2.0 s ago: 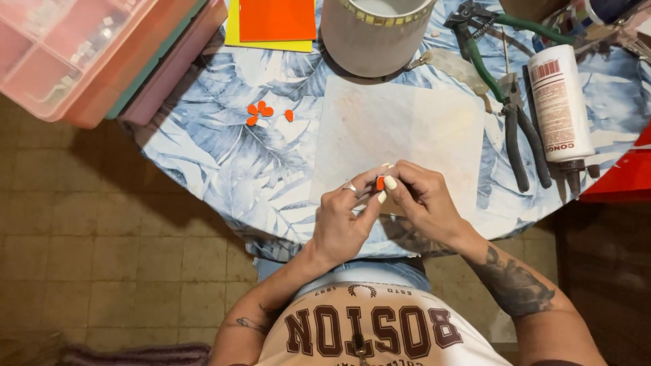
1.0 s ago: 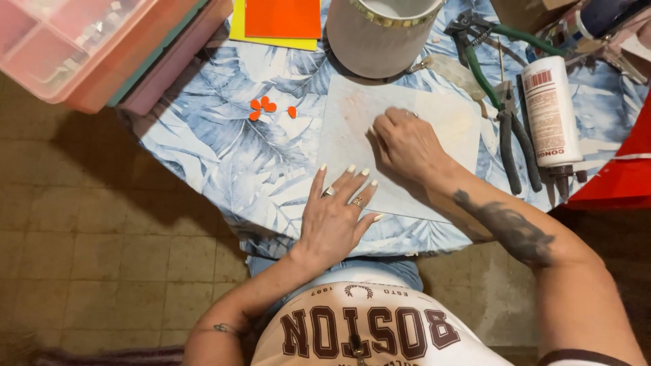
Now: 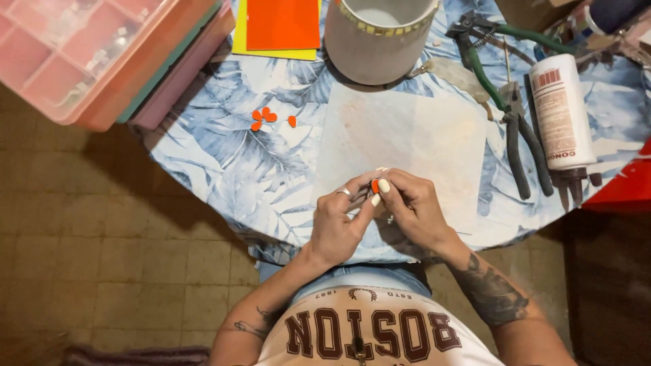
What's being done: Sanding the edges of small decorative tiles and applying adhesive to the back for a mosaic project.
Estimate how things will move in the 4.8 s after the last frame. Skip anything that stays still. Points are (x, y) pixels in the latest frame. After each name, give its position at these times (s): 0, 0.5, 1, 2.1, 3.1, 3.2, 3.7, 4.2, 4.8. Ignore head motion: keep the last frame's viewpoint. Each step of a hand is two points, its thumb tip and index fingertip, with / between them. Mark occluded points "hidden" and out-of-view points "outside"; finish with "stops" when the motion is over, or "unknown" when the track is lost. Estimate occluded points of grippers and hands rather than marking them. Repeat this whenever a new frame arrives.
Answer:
small orange petal-shaped tile: (375, 186) (374, 188) (338, 187) (300, 124) stops
small orange petal-shaped tile: (256, 126) (256, 126) (256, 126) (256, 126) (258, 128) (261, 131) (357, 165) (385, 184) (386, 180)
left hand: (380, 199)/(380, 169) (372, 199)/(377, 174) (326, 191)/(334, 164) (241, 159)/(240, 142) (245, 138)/(233, 128) (249, 141)/(238, 133) (343, 175)/(337, 163) (382, 191)/(382, 167) (384, 203)/(374, 172)
right hand: (377, 181)/(376, 203) (386, 184)/(380, 208) (333, 182)/(338, 195) (296, 129)/(300, 116) (300, 135)/(304, 121) (309, 140)/(311, 128) (366, 156)/(352, 168) (385, 178)/(383, 184) (386, 181)/(382, 193)

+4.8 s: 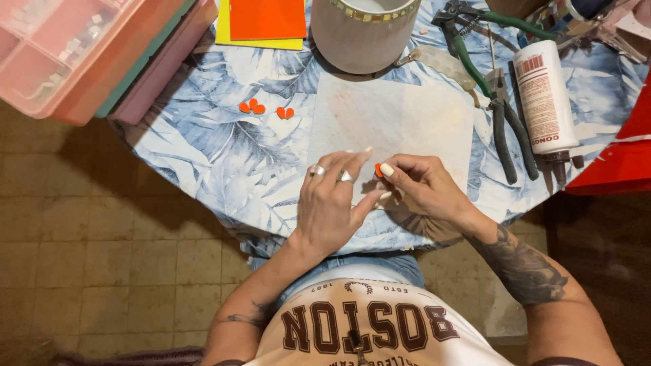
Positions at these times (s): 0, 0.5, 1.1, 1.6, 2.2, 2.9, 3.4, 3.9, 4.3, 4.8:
small orange petal-shaped tile: (378, 170) hidden hidden hidden hidden (395, 172) hidden hidden hidden hidden
left hand: (379, 191)/(368, 161) (379, 231)/(375, 187) (380, 239)/(373, 187) (380, 244)/(375, 189) (381, 248)/(376, 191) (374, 194)/(376, 164) (374, 218)/(371, 183) (376, 230)/(369, 185) (380, 233)/(369, 184) (388, 209)/(383, 169)
right hand: (381, 169)/(376, 181) (393, 170)/(402, 173) (408, 191)/(414, 187) (391, 176)/(399, 175) (386, 166)/(388, 165) (402, 170)/(408, 189) (408, 186)/(416, 185) (391, 179)/(402, 178) (332, 127)/(342, 127) (445, 169)/(451, 172)

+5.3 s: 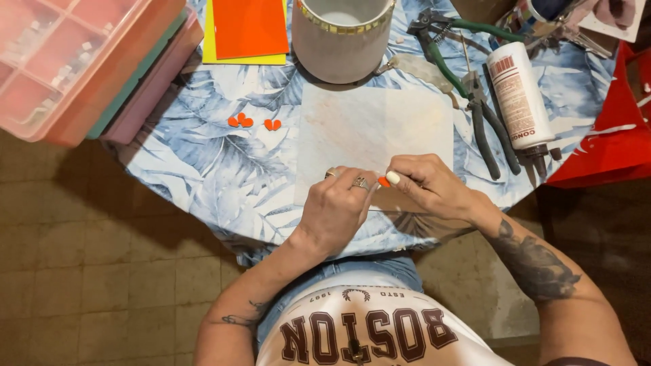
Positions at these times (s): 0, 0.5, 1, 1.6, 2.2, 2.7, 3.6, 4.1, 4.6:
small orange petal-shaped tile: (384, 182) (375, 179) (379, 179) (371, 191) (381, 192) hidden hidden hidden hidden
left hand: (375, 182)/(371, 184) (372, 201)/(364, 189) (336, 206)/(366, 191) (367, 206)/(368, 176) (370, 215)/(366, 187) (366, 245)/(356, 200) (370, 257)/(357, 202) (370, 259)/(358, 202) (374, 250)/(358, 197)
right hand: (393, 173)/(399, 188) (378, 174)/(375, 180) (383, 175)/(380, 188) (375, 186)/(372, 200) (385, 187)/(386, 199) (334, 152)/(345, 152) (338, 147)/(349, 147) (318, 132)/(328, 132) (414, 169)/(418, 171)

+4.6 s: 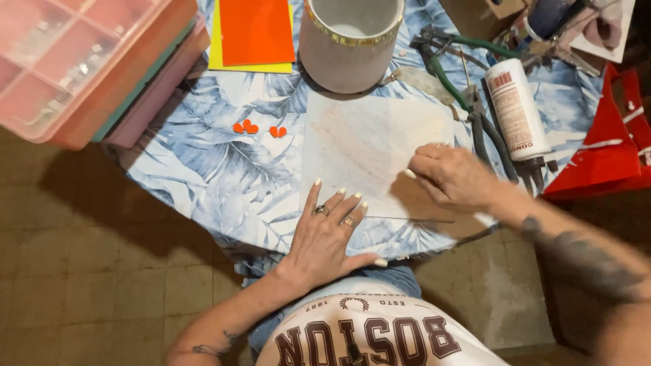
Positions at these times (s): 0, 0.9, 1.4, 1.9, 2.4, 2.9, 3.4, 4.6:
left hand: (381, 256)/(365, 203) (372, 233)/(362, 195) (375, 244)/(359, 197) (374, 247)/(358, 198) (380, 220)/(369, 181) (388, 201)/(379, 178) (378, 198)/(376, 186) (377, 250)/(362, 203)
right hand: (419, 176)/(422, 179) (395, 191)/(404, 192) (371, 174)/(378, 173) (322, 139)/(329, 139) (410, 181)/(411, 189) (390, 178)/(393, 201) (384, 185)/(391, 208) (365, 168)/(377, 169)

